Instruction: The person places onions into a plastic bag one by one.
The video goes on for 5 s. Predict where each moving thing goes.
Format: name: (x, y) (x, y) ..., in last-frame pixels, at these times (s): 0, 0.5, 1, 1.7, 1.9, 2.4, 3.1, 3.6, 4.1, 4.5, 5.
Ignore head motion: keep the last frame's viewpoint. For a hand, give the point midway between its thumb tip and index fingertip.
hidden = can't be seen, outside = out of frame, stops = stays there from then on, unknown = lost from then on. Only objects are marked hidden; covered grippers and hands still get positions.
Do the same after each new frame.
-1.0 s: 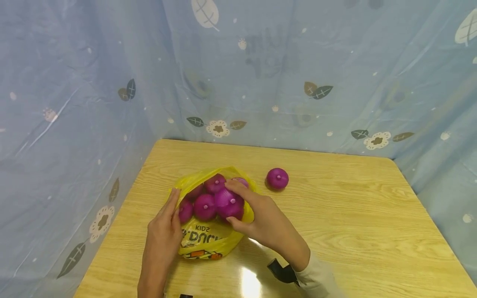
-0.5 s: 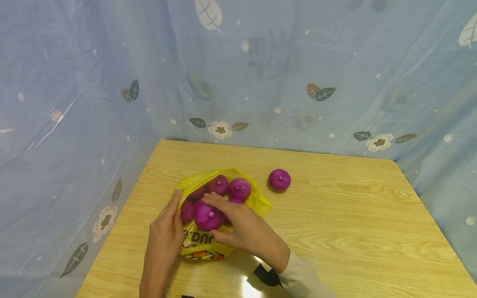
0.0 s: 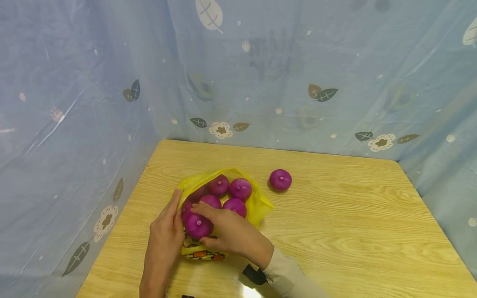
purple onion: (199, 224) (195, 233) stops
right hand: (196, 227) (191, 233) (190, 234) (194, 229) (200, 219) (244, 183) (281, 179) (295, 175) (285, 178) (281, 179) (279, 180)

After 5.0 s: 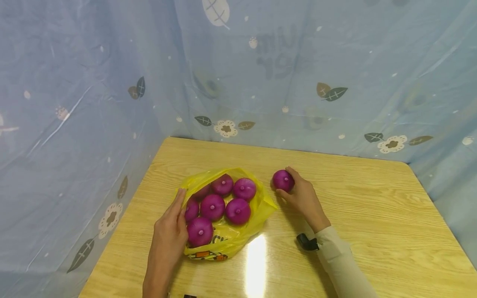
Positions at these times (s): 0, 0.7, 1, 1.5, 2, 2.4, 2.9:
purple onion: (282, 181) (275, 179) (265, 184) (244, 199) (229, 217) (223, 226) (222, 232)
right hand: (284, 181) (274, 180) (263, 185) (240, 201) (225, 219) (221, 227) (221, 232)

